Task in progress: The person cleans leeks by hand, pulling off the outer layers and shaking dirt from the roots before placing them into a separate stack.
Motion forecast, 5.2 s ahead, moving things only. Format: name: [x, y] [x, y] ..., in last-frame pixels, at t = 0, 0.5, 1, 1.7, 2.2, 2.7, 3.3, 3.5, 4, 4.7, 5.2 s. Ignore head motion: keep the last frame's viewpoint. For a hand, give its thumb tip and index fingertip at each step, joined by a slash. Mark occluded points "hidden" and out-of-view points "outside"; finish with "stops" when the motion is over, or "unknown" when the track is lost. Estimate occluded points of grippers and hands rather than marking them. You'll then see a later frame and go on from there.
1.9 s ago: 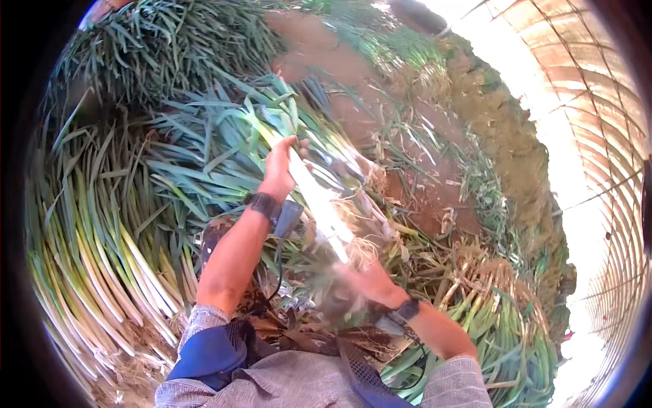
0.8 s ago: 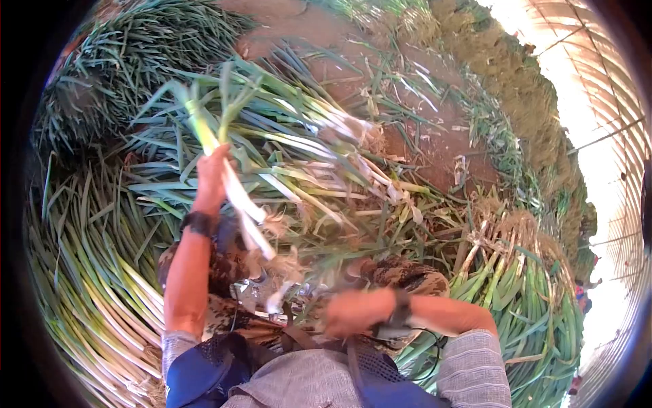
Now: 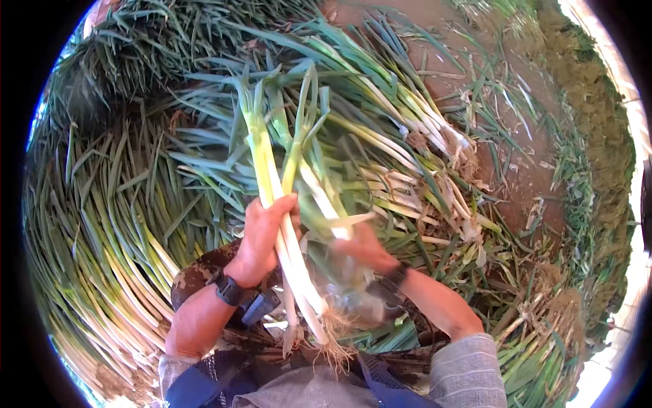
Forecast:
bunch of leeks: [273, 199] [271, 210] [311, 223] [295, 224] [260, 188] [281, 182] [240, 213] [271, 228] [263, 248] [271, 247] hidden
single leek: [316, 189] [342, 221] [297, 251] hidden hidden hidden hidden hidden hidden hidden hidden
single leek: hidden hidden hidden hidden [349, 217] [341, 191] [341, 182] [329, 200] hidden hidden hidden
left hand: [293, 194]/[294, 194] [288, 198]/[289, 209] [334, 233]/[339, 232] [314, 204]/[317, 199] [278, 177]/[279, 181] [305, 183]/[303, 188] [253, 198]/[257, 207] [286, 227]/[288, 229] [292, 238]/[295, 240] [294, 281]/[300, 261] unknown
right hand: [339, 235]/[341, 216] [400, 258]/[401, 259] [333, 260]/[344, 240] [329, 298]/[334, 296] [478, 275]/[485, 254] [355, 249]/[356, 253] [382, 245]/[382, 248] [358, 272]/[365, 269] [305, 367]/[312, 334] [404, 284]/[399, 269] [382, 257]/[383, 234]

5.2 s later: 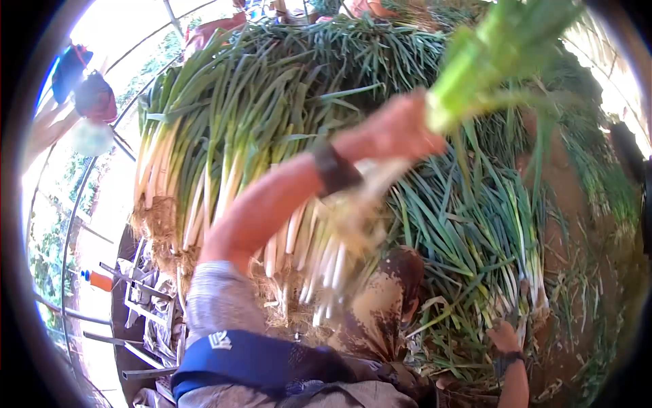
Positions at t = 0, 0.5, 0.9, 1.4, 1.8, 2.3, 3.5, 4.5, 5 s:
bunch of leeks: [433, 114] [222, 156] [231, 151] hidden hidden hidden hidden hidden hidden
bunch of leeks: hidden hidden hidden [524, 254] [524, 254] [524, 254] [520, 270] [498, 299] [495, 326]
left hand: [434, 143]/[434, 114] [226, 181]/[212, 166] [235, 164]/[216, 146] [524, 296]/[523, 295] [506, 316]/[505, 319] [518, 320]/[516, 324] [531, 316]/[526, 319] [517, 303]/[515, 303] [503, 329]/[495, 328]
right hand: [488, 329]/[494, 318] [463, 348]/[471, 338] [483, 350]/[490, 343] [473, 351]/[477, 345] [489, 400]/[492, 403] [532, 322]/[537, 319] [512, 294]/[516, 295] [484, 311]/[482, 311] [467, 362]/[482, 361]

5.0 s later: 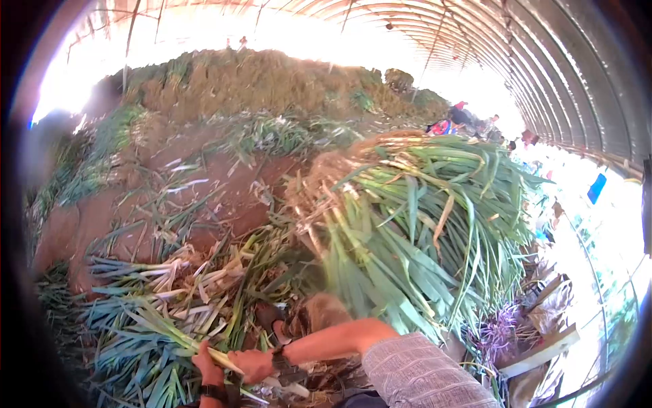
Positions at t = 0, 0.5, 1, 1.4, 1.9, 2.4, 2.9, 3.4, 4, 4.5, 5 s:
bunch of leeks: [199, 349] [175, 323] [211, 323] [199, 330] [155, 341] [155, 345] [151, 352] [148, 355] [158, 355] [170, 378] hidden
left hand: [198, 335]/[202, 341] [162, 321]/[174, 312] [224, 343]/[233, 343] [204, 326]/[202, 317] [140, 326]/[144, 326] [150, 331]/[154, 328] [134, 329]/[139, 330] [122, 338]/[127, 339] [171, 361]/[173, 362] [190, 393]/[187, 382] unknown
right hand: [241, 371]/[233, 351] [227, 366]/[220, 355] [224, 346]/[224, 345] [240, 363]/[238, 353] [247, 313]/[235, 295] [198, 365]/[192, 352] [234, 386]/[239, 375] [219, 355]/[207, 349] [192, 337]/[186, 321] [171, 356]/[168, 349] [236, 380]/[230, 372]

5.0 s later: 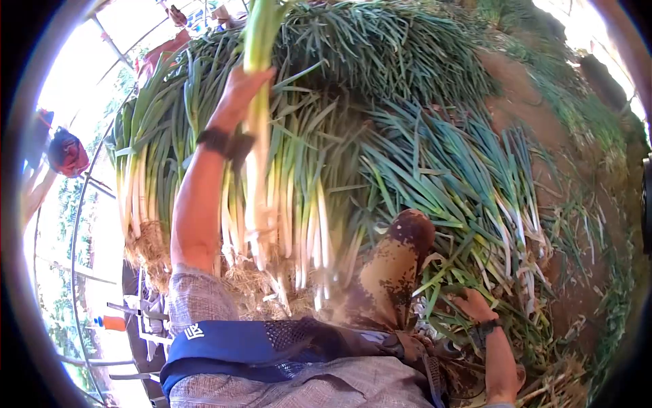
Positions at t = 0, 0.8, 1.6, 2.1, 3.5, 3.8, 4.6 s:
bunch of leeks: [258, 87] [246, 173] hidden hidden hidden hidden hidden
bunch of leeks: hidden [497, 216] [500, 212] [494, 219] [487, 199] [531, 215] [503, 212]
left hand: [273, 79]/[269, 83] [254, 184]/[236, 162] [473, 145]/[469, 139] [497, 252]/[495, 250] [495, 193]/[497, 198] [527, 213]/[533, 219] [501, 198]/[498, 202]
right hand: [454, 296]/[460, 291] [482, 306]/[486, 305] [504, 240]/[509, 229] [494, 265]/[497, 264] [569, 361]/[574, 358] [523, 273]/[518, 261] [483, 305]/[485, 295]

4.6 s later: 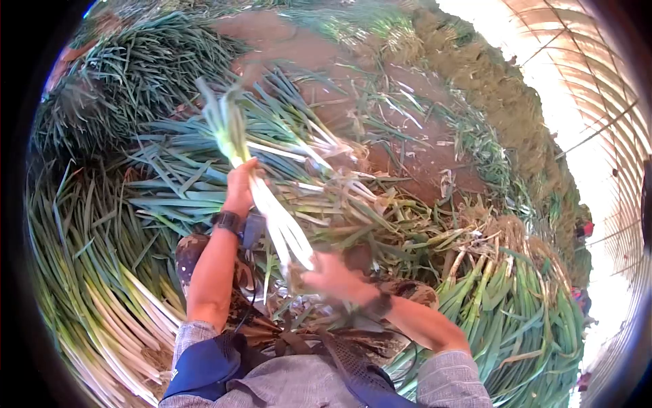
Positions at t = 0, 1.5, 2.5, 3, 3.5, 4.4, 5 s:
bunch of leeks: [250, 178] [228, 148] [269, 202] [245, 188] [247, 196] [254, 324] hidden
single leek: hidden [258, 126] [258, 169] hidden hidden hidden hidden
left hand: [256, 156]/[256, 162] [238, 145]/[238, 149] [286, 197]/[285, 203] [258, 177]/[257, 184] [260, 183]/[260, 191] [281, 342]/[271, 310] unknown
right hand: [303, 274]/[300, 260] [280, 150]/[282, 144] [302, 251]/[304, 235] [432, 267]/[433, 255] [316, 299]/[318, 290] [308, 215]/[291, 195] [251, 229]/[249, 204]

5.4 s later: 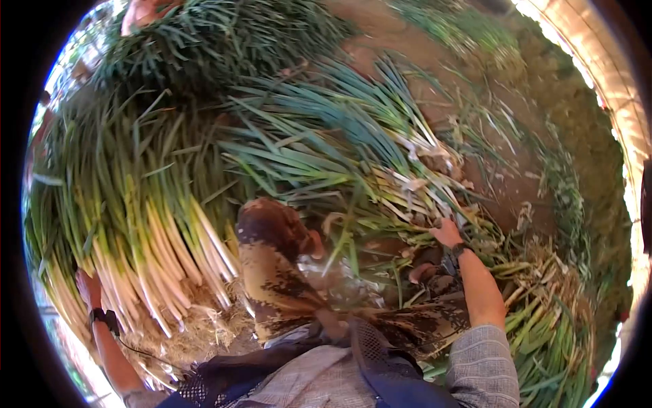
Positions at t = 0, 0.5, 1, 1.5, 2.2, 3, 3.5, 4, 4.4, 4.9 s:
bunch of leeks: hidden hidden [403, 134] [402, 142] [462, 80] [381, 128] [384, 135] [385, 140] [336, 133] [311, 126]
left hand: [96, 268]/[81, 261] [484, 286]/[491, 277] [434, 215]/[445, 205] [401, 224]/[407, 216] [451, 206]/[445, 206] [373, 102]/[371, 114] [377, 113]/[384, 117] [369, 107]/[371, 111] [333, 109]/[335, 115] [330, 95]/[328, 102]
right hand: [430, 226]/[437, 217] [410, 218]/[412, 215] [466, 196]/[476, 196] [417, 203]/[426, 193] [501, 180]/[500, 168] [408, 253]/[413, 232] [380, 198]/[394, 183] [400, 228]/[388, 224] [506, 288]/[511, 279] [397, 249]/[394, 242]

